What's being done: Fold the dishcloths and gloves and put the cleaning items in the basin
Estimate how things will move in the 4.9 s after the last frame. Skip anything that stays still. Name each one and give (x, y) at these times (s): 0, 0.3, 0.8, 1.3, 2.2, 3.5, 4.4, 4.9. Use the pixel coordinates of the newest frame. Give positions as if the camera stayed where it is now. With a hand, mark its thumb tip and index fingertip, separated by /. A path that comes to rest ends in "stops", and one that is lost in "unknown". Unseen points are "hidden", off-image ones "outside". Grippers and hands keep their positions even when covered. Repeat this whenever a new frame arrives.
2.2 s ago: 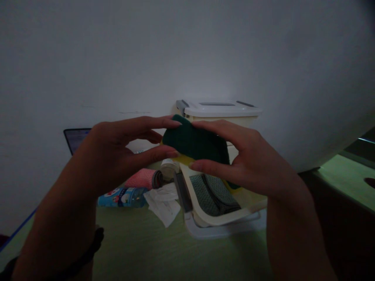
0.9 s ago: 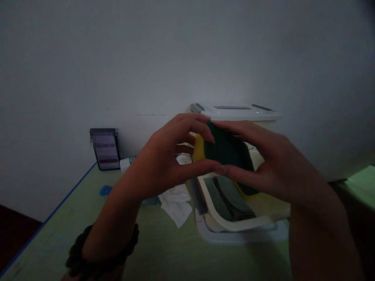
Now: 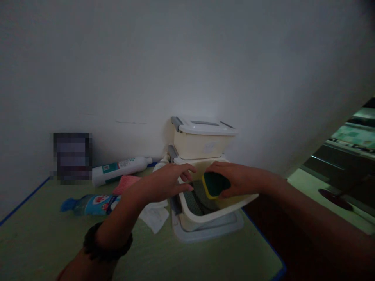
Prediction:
green and yellow sponge: (216, 184) (217, 196) (223, 200) (220, 200) (216, 203) stops
blue dish soap bottle: (95, 205) (95, 205) (95, 205) (95, 205) (95, 205) (95, 205) (106, 208) (101, 212)
left hand: (192, 189)/(196, 176) (192, 190)/(195, 181) (193, 190)/(197, 183) (193, 190)/(198, 184) (194, 190)/(198, 186) (109, 209)/(112, 208) (99, 221)/(100, 201) (81, 215)/(93, 197)
right hand: (220, 199)/(207, 177) (224, 210)/(206, 188) (221, 207)/(209, 195) (234, 206)/(214, 196) (226, 201)/(211, 195) (169, 192)/(169, 196) (121, 238)/(116, 205) (119, 236)/(117, 205)

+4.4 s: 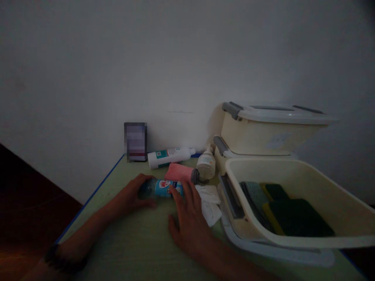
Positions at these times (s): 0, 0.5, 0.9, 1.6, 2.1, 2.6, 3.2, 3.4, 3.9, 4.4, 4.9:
blue dish soap bottle: (163, 189) (161, 192) (165, 211) (162, 225) (166, 231) (162, 235) (158, 246) (166, 248) (164, 240) (173, 236) (181, 230)
left hand: (157, 198)/(156, 181) (147, 191)/(152, 177) (153, 199)/(160, 183) (153, 180)/(156, 176) (154, 182)/(163, 178) (155, 183)/(161, 181) (144, 193)/(146, 191) (153, 194)/(158, 195) (155, 189)/(162, 192) (163, 181)/(161, 194) (170, 179)/(173, 179)
right hand: (175, 218)/(170, 188) (173, 216)/(171, 188) (166, 245)/(163, 218) (167, 221)/(158, 236) (173, 218)/(153, 239) (168, 219)/(157, 232) (164, 234)/(151, 242) (161, 259)/(158, 244) (152, 272)/(155, 234) (166, 232)/(165, 225) (178, 204)/(164, 221)

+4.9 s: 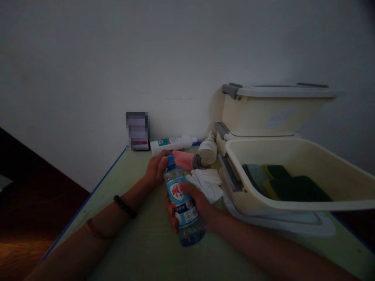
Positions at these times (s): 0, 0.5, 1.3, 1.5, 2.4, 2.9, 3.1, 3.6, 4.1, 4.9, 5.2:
blue dish soap bottle: (182, 204) (186, 205) (182, 218) (184, 218) (175, 220) (172, 222) (199, 205) (301, 136) (266, 152) (255, 164) (265, 165)
left hand: (171, 160)/(174, 162) (176, 163)/(182, 156) (173, 165)/(167, 176) (173, 169)/(168, 179) (174, 171)/(172, 176) (158, 158)/(163, 168) (171, 162)/(164, 179) (243, 149)/(236, 156) (237, 155)/(241, 137) (238, 155)/(242, 138) (221, 150)/(224, 149)
right hand: (179, 182)/(167, 198) (181, 191)/(171, 195) (178, 219)/(168, 219) (188, 225)/(166, 223) (172, 226)/(161, 213) (163, 206)/(157, 212) (189, 159)/(181, 175) (267, 120)/(264, 127) (270, 167)/(253, 153) (256, 171)/(246, 162) (251, 148)/(245, 151)

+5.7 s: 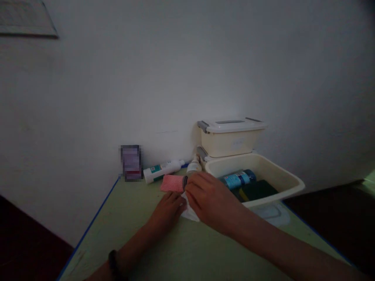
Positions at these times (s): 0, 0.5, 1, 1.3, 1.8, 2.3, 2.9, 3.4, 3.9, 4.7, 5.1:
white glove: (190, 212) (170, 206) (180, 188) (175, 215) (182, 219) (184, 219) (184, 226) (175, 217) (170, 216) (175, 223) (177, 234)
white glove: (183, 205) (162, 218) (163, 212) (152, 200) (146, 195) stops
left hand: (185, 209)/(188, 207) (162, 193)/(161, 189) (169, 217)/(165, 188) (158, 199)/(161, 186) (177, 219)/(177, 216) (162, 194)/(171, 200) (174, 212)/(175, 205) (162, 207)/(162, 201) (160, 197)/(165, 200) (169, 200)/(164, 185) (173, 218)/(182, 208)
right hand: (189, 194)/(187, 196) (178, 227)/(174, 216) (186, 214)/(182, 195) (183, 218)/(186, 210) (184, 207)/(188, 207) (187, 203)/(189, 213) (182, 214)/(183, 218) (188, 203)/(190, 209) (187, 214)/(184, 199) (191, 206)/(189, 203) (185, 226)/(178, 209)

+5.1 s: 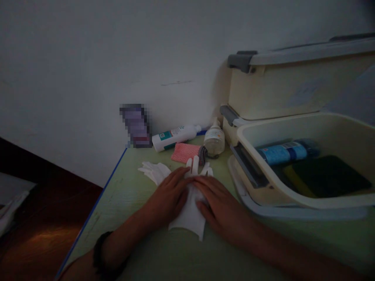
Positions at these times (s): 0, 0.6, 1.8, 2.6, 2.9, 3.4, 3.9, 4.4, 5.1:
white glove: (191, 207) (194, 214) (189, 211) (197, 207) (195, 201) (192, 201) (190, 199) stops
white glove: (156, 172) (156, 172) (153, 161) stops
left hand: (186, 191)/(197, 181) (193, 218)/(205, 187) (168, 179)/(173, 169) (186, 200)/(194, 187) (192, 218)/(195, 183) (195, 221)/(196, 182) (195, 217)/(189, 181) (193, 217)/(184, 176) (196, 217)/(196, 183)
right hand: (201, 202)/(192, 182) (202, 203)/(198, 183) (197, 226)/(186, 205) (210, 203)/(203, 196) (211, 200)/(206, 194) (220, 195)/(205, 186) (204, 202)/(202, 185) (207, 200)/(204, 180) (220, 200)/(205, 183)

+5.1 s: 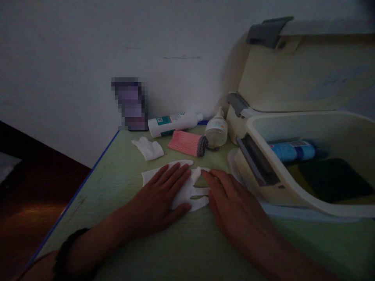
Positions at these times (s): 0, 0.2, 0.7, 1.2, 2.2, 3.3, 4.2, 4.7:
left hand: (189, 208)/(192, 174) (189, 208)/(192, 173) (189, 207)/(183, 169) (190, 211)/(184, 174) (188, 200)/(184, 167) (168, 222)/(179, 206) (170, 205)/(183, 195) (172, 214)/(179, 214)
right hand: (216, 193)/(202, 174) (209, 193)/(203, 166) (206, 195)/(201, 185) (194, 192)/(201, 170) (204, 205)/(204, 203) (200, 211)/(193, 212) (210, 207)/(200, 207) (211, 214)/(199, 214)

